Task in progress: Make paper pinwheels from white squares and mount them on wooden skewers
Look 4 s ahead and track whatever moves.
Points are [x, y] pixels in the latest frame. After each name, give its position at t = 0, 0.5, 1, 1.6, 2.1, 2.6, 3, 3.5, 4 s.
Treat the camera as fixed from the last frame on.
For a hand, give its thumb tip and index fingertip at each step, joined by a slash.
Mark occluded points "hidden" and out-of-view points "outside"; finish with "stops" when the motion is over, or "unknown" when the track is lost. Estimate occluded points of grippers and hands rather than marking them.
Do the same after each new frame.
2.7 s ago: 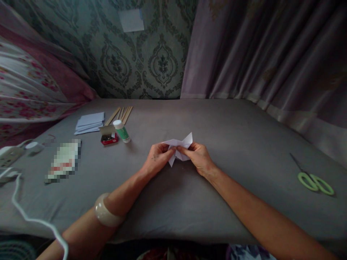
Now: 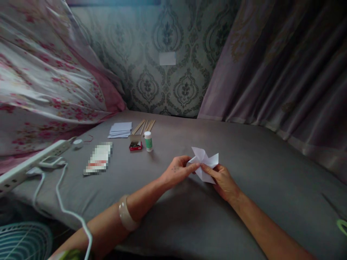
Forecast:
white paper pinwheel: [203, 164] [203, 163] [202, 163] [201, 163] [201, 163] [201, 164] [200, 165] [201, 164] [213, 157]
wooden skewer: hidden hidden hidden hidden hidden [140, 118] [133, 105] [165, 120] [181, 147]
left hand: [202, 163]/[198, 168] [135, 117]/[136, 120] [137, 131]/[139, 130] unknown
right hand: [202, 164]/[199, 163] [202, 163]/[202, 163] [202, 164]/[203, 163] [202, 163]/[199, 163] [201, 163]/[200, 166] [201, 164]/[200, 166] [200, 165]/[199, 165] [201, 165]/[199, 166] [215, 159]/[212, 157]

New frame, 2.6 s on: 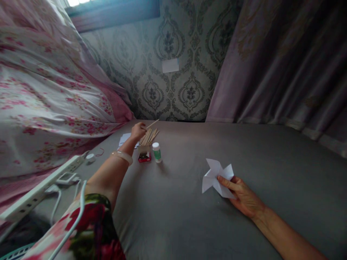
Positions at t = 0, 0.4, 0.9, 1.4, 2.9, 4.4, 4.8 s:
white paper pinwheel: [217, 177] [216, 178] [217, 178] [231, 170] [230, 142] stops
wooden skewer: [148, 127] [140, 116] [173, 131] [193, 160] [206, 170] [211, 172] [212, 171]
left hand: [146, 132]/[147, 127] [140, 124]/[140, 119] [175, 135]/[175, 133] [195, 160]/[196, 158] [206, 170]/[213, 176] [214, 176]/[215, 179] [214, 176]/[215, 179]
right hand: [217, 178]/[216, 179] [217, 179]/[215, 179] [218, 180]/[215, 179] [234, 173]/[230, 170] [219, 140]/[222, 146] stops

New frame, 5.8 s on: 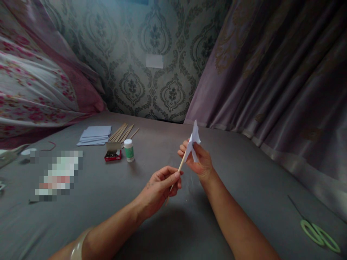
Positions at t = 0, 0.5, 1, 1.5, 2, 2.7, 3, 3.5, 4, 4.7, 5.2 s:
white paper pinwheel: [194, 141] [181, 140] [177, 148] [176, 150] [178, 149] [195, 150] [198, 151] [181, 149] [179, 151] stops
wooden skewer: [181, 168] [173, 171] [171, 175] [172, 177] [172, 177] [179, 174] [179, 172] [169, 177] [168, 177] [170, 178] [167, 180]
left hand: [180, 173]/[182, 176] [176, 169]/[177, 170] [172, 172]/[174, 173] [173, 174]/[174, 174] [176, 172]/[173, 173] [182, 177]/[179, 182] [179, 179]/[179, 184] [175, 171]/[171, 177] [176, 171]/[170, 175] [176, 172]/[170, 175] [173, 173]/[169, 176]
right hand: [190, 143]/[190, 143] [182, 140]/[181, 140] [176, 147]/[177, 148] [175, 149]/[177, 150] [176, 148]/[178, 149] [190, 147]/[188, 148] [190, 148]/[190, 152] [179, 149]/[180, 150] [176, 150]/[176, 153] [176, 151]/[176, 151] [175, 151]/[173, 151]

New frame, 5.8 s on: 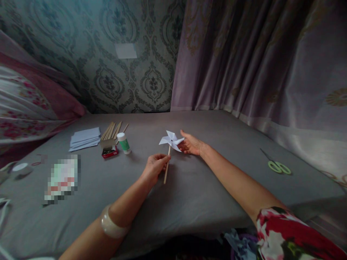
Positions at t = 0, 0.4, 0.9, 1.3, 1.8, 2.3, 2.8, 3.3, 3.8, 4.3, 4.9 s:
white paper pinwheel: [172, 141] [170, 145] stops
left hand: [172, 156]/[171, 160] [174, 159]/[172, 165] [160, 145]/[162, 143] [162, 148]/[162, 145] [162, 148]/[163, 146] [163, 147]/[163, 145] [163, 146]/[163, 146] [164, 146]/[164, 146] [166, 146]/[165, 148] [164, 148]/[168, 147] [167, 152]/[168, 148]
right hand: [180, 131]/[176, 144] [187, 136]/[186, 142] [177, 143]/[173, 142] [178, 145]/[173, 144] [176, 146]/[173, 145] [176, 147]/[172, 145] [176, 147]/[173, 145] [175, 147]/[172, 145] [175, 147]/[173, 146] [175, 147]/[172, 145] [169, 155]/[172, 146]

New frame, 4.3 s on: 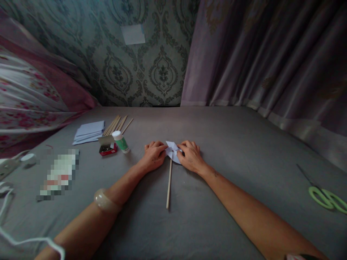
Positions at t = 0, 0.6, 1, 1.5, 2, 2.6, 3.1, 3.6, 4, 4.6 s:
wooden skewer: [170, 180] [170, 180] [170, 180] [170, 180] [166, 183] hidden hidden hidden hidden [150, 170]
left hand: [165, 151]/[170, 149] [168, 156]/[170, 150] [169, 155]/[170, 148] [164, 153]/[164, 144] [171, 171]/[167, 171] [162, 163]/[167, 155] [163, 162]/[167, 155] [162, 162]/[167, 156] [162, 163]/[168, 154] [159, 164]/[156, 163]
right hand: [178, 150]/[176, 148] [169, 159]/[175, 148] [171, 157]/[175, 149] [176, 154]/[176, 143] [182, 157]/[181, 155] [174, 157]/[178, 159] [174, 157]/[176, 157] [173, 155]/[173, 154] [174, 155]/[174, 154] [176, 152]/[180, 151]

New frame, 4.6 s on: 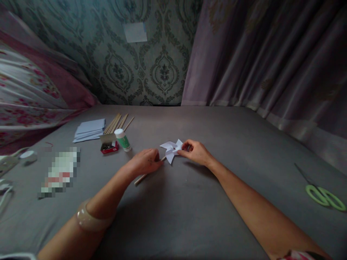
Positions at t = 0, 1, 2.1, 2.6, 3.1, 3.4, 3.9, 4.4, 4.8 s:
white paper pinwheel: [173, 149] [178, 120] [171, 117] [172, 117] [173, 117] stops
wooden skewer: [153, 168] [172, 148] [170, 142] stops
left hand: [161, 162]/[158, 162] [175, 150]/[173, 151] [174, 147]/[174, 146] stops
right hand: [178, 150]/[182, 149] [211, 124]/[203, 120] [186, 145]/[178, 147] [190, 147]/[182, 147] [192, 152]/[182, 155] [196, 122]/[188, 122] [170, 95]/[177, 96] [174, 87]/[179, 95] [175, 84]/[181, 95]

